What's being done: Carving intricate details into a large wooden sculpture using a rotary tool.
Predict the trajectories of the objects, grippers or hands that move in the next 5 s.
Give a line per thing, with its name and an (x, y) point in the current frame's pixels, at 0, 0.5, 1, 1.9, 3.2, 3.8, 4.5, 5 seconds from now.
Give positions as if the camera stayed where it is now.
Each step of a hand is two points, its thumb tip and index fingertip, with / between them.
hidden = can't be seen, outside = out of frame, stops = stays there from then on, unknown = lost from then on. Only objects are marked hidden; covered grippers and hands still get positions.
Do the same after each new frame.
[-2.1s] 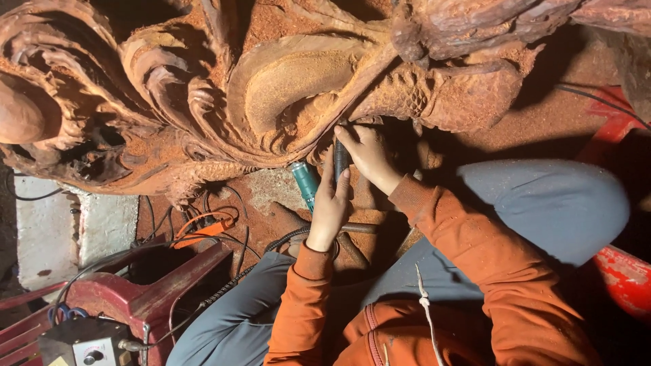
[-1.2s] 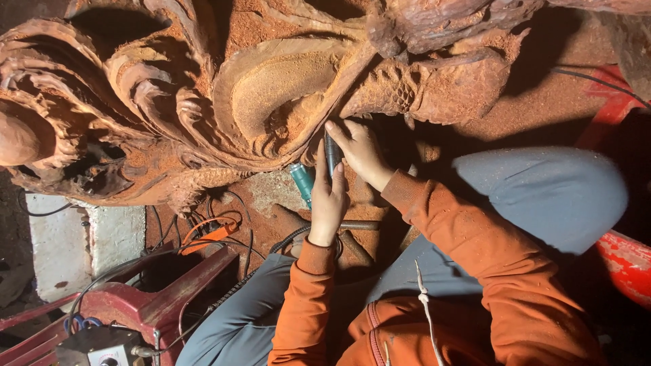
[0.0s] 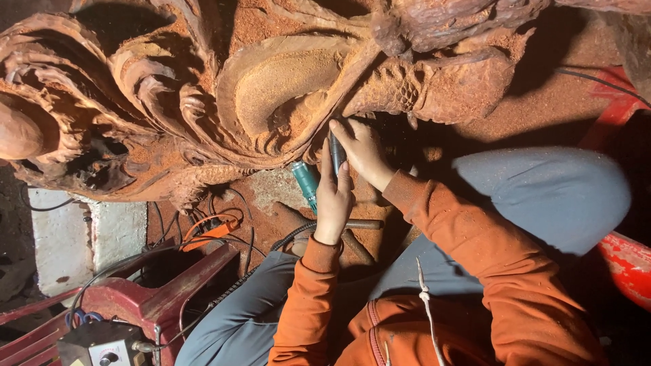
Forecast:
left hand: (344, 162)/(327, 142) (342, 174)/(326, 156) (343, 174)/(327, 155) (343, 174)/(330, 154) (342, 172)/(327, 153) (343, 168)/(328, 148) stops
right hand: (330, 124)/(333, 141) (321, 138)/(332, 153) (320, 140)/(332, 154) (325, 139)/(335, 154) (325, 134)/(337, 150) (328, 129)/(336, 147) (327, 130)/(337, 147) (335, 128)/(340, 145)

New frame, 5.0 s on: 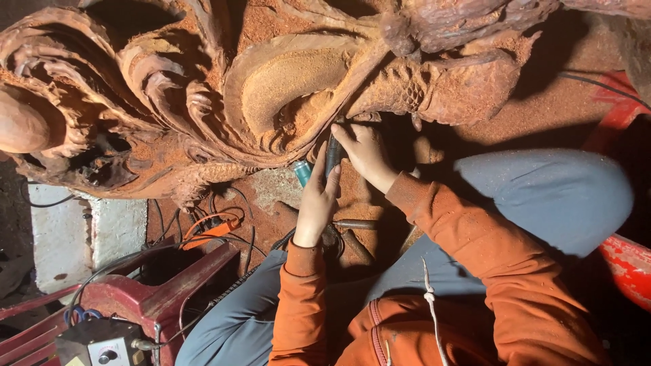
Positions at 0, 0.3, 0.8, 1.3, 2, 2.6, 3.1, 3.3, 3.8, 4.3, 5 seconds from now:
black rotary carving handpiece: (334, 156) (332, 154) (331, 161) (317, 173) (287, 159) (288, 138) (286, 141) (287, 142) (287, 138) (284, 133) (288, 132)
left hand: (337, 166)/(325, 145) (339, 165)/(324, 144) (333, 178)/(318, 150) (315, 195)/(304, 163) (285, 174)/(279, 152) (279, 157)/(278, 135) (277, 163)/(274, 137) (284, 160)/(281, 137) (281, 154)/(280, 135) (279, 152)/(279, 132) (279, 147)/(281, 132)
right hand: (333, 127)/(337, 144) (335, 122)/(339, 142) (331, 136)/(332, 144) (323, 144)/(328, 161) (284, 135)/(290, 145) (298, 115)/(302, 125) (300, 120)/(305, 130) (297, 123)/(303, 136) (297, 117)/(303, 131) stops

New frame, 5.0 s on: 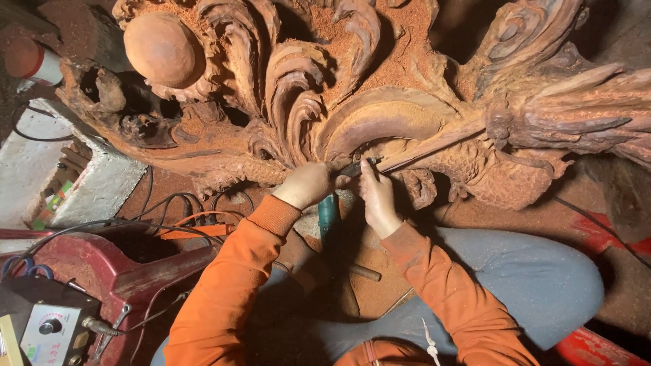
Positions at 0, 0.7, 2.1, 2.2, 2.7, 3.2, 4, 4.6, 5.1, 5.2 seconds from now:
left hand: (345, 178)/(345, 168) (346, 179)/(347, 163) (353, 182)/(353, 160) (353, 184)/(352, 161) (355, 182)/(355, 160) (359, 180)/(359, 158) (353, 183)/(353, 162) (353, 186)/(352, 165) (346, 191)/(344, 171) (346, 190)/(346, 171)

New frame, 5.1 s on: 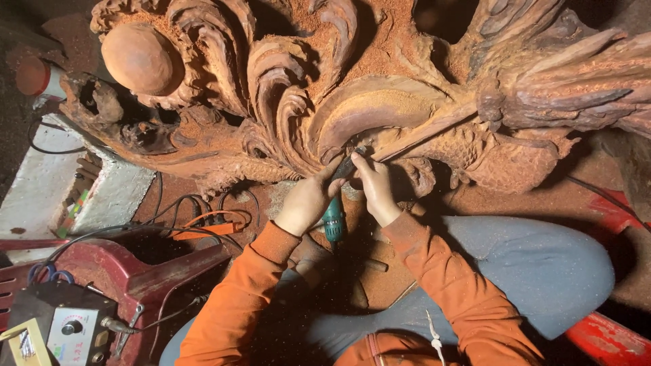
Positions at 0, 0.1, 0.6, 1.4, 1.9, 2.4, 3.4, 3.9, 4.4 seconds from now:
black rotary carving handpiece: (344, 170) (344, 169) (344, 168) (355, 158) (356, 157) (350, 164) (351, 165) (351, 165) (355, 161)
left hand: (341, 183)/(339, 162) (341, 182)/(340, 162) (343, 182)/(341, 162) (354, 174)/(353, 150) (354, 172)/(355, 150) (348, 177)/(345, 157) (350, 178)/(346, 158) (351, 179)/(347, 159) (354, 175)/(351, 152)
right hand: (352, 154)/(351, 171) (353, 154)/(351, 168) (356, 154)/(353, 170) (367, 146)/(361, 164) (370, 147)/(363, 161) (360, 149)/(357, 168) (368, 153)/(364, 165) (368, 155)/(363, 163) (372, 150)/(366, 159)

